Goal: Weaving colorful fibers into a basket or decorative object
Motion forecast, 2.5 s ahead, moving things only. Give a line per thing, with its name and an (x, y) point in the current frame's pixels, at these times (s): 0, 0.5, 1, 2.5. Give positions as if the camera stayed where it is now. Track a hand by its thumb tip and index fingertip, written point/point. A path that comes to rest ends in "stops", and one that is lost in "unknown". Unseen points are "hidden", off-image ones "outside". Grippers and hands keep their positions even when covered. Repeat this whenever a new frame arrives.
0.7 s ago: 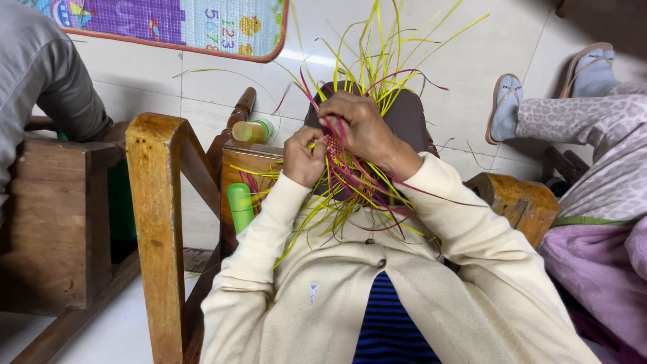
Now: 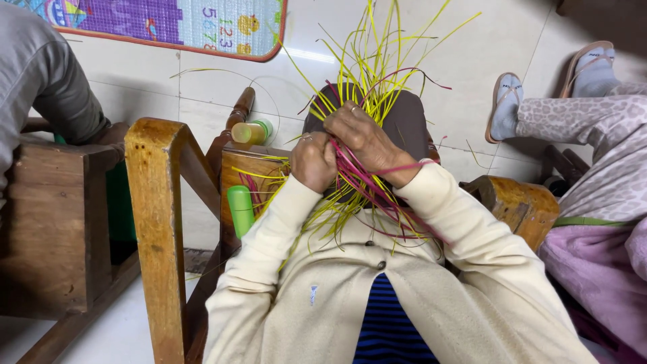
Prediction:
right hand: (328, 132)/(324, 129) (334, 140)/(333, 141) (328, 122)/(322, 120) (341, 152)/(349, 158)

